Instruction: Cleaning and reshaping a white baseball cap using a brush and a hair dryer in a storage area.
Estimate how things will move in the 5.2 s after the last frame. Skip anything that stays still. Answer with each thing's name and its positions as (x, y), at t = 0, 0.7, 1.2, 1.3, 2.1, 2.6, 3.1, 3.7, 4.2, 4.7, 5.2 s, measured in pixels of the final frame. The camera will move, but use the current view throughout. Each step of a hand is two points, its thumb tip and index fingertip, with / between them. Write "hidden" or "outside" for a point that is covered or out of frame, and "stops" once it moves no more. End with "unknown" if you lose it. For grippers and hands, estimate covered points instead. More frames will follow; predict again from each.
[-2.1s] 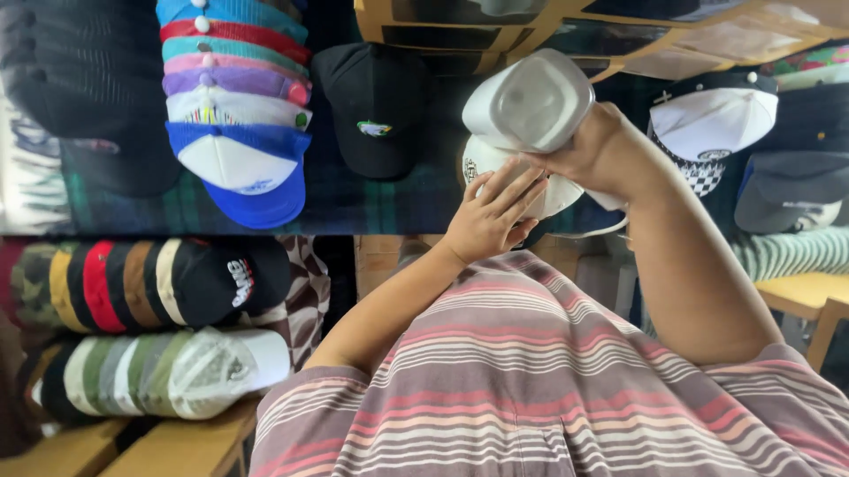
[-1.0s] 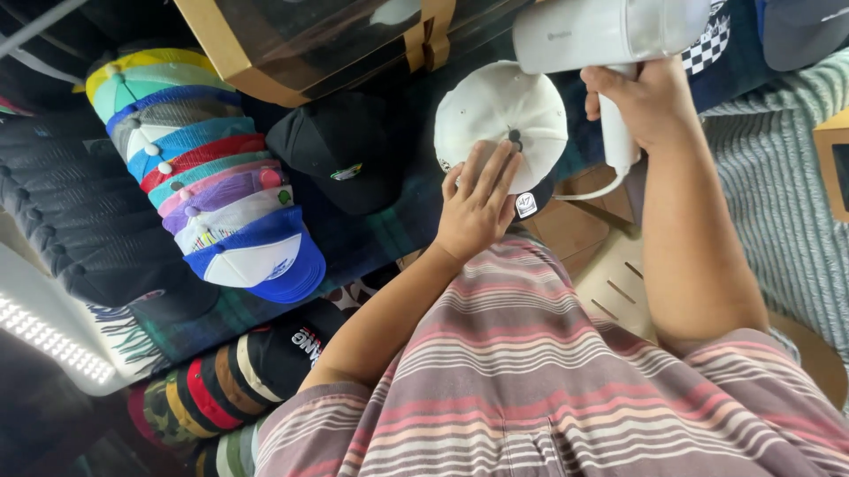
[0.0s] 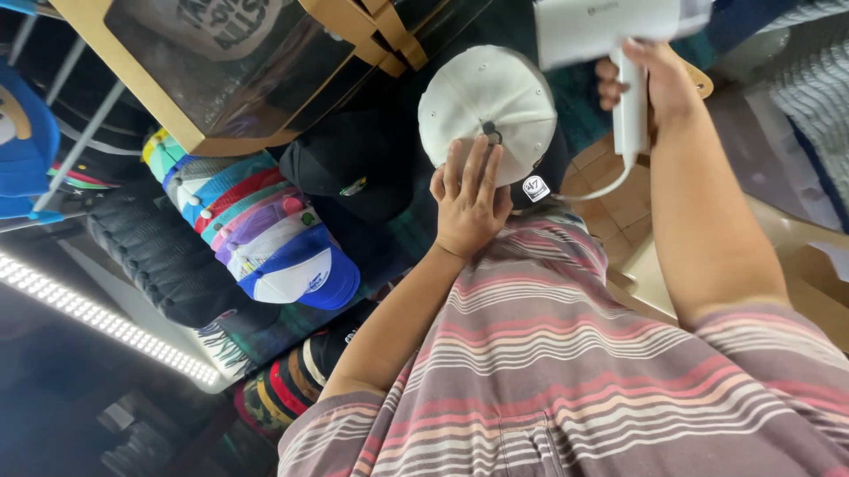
white baseball cap with black brim: (488, 119) (495, 114) (503, 117) (503, 116) (498, 111) (492, 110) (493, 102) (499, 104) stops
white hair dryer: (621, 33) (638, 91) (638, 128) (635, 112) (519, 234) (545, 225) (623, 148) (587, 11) outside stops
left hand: (503, 184)/(498, 149) (515, 181)/(500, 144) (519, 118)/(508, 81) (518, 117)/(508, 80) (519, 114)/(510, 76) (515, 112)/(507, 76) (517, 105)/(506, 73) (495, 91)/(469, 61) (436, 146)/(427, 132) (438, 144)/(430, 139) (413, 159)/(409, 144)
right hand: (620, 48)/(602, 39) (624, 118)/(627, 111) (614, 153)/(613, 167) (610, 141)/(619, 141) (539, 267)/(519, 203) (561, 262)/(548, 194) (631, 185)/(626, 159) (585, 44)/(584, 38) (575, 2)/(572, 42) (580, 92)/(556, 68) (569, 25)/outside

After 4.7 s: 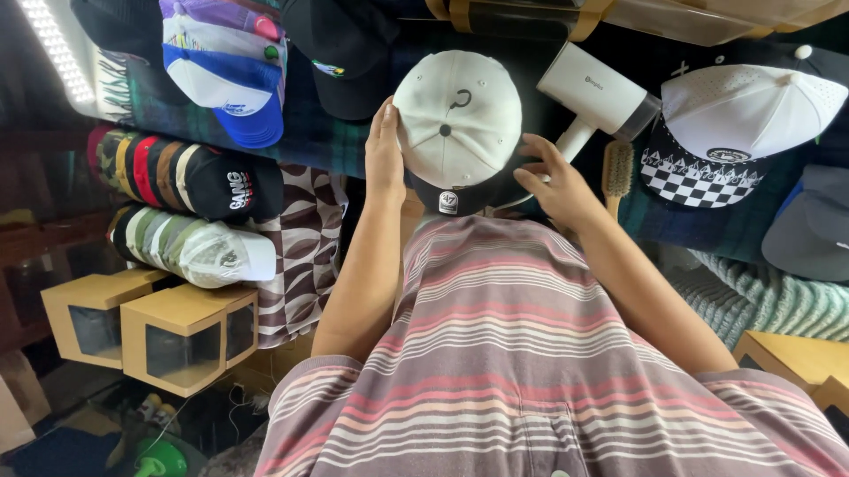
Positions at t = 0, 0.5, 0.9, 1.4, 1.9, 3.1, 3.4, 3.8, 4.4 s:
white baseball cap with black brim: (456, 125) (456, 127) (449, 122) (438, 122) (446, 125) (473, 124) (467, 121) (462, 117) (453, 125)
left hand: (388, 105)/(394, 95) (359, 97)/(378, 82) (391, 94)/(405, 71) (394, 74)/(416, 47) (399, 47)/(441, 51) (415, 166)/(418, 155) (410, 159)/(413, 151) (402, 157)/(404, 149) (393, 146)/(377, 101)
right hand: (517, 172)/(524, 140) (545, 120)/(560, 84) (490, 132)/(508, 83) (479, 97)/(485, 53) (497, 94)/(496, 68) (502, 187)/(504, 173) (498, 192)/(501, 180) (500, 190)/(504, 184) (507, 175)/(540, 122)

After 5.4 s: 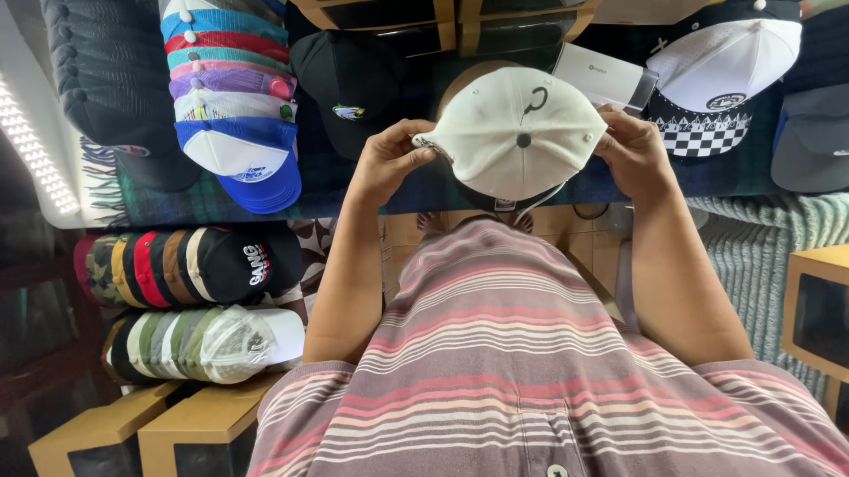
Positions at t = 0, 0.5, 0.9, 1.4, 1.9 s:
white baseball cap with black brim: (517, 135) (545, 159) (552, 177) (547, 235) (537, 223)
left hand: (439, 152)/(437, 124) (437, 172)/(430, 165) (428, 147)/(453, 151) (499, 145)/(510, 153) (499, 128)/(518, 130)
right hand: (583, 133)/(578, 129) (663, 137)/(641, 146) (669, 144)/(637, 159) (585, 265)/(553, 250) (596, 249)/(530, 196)

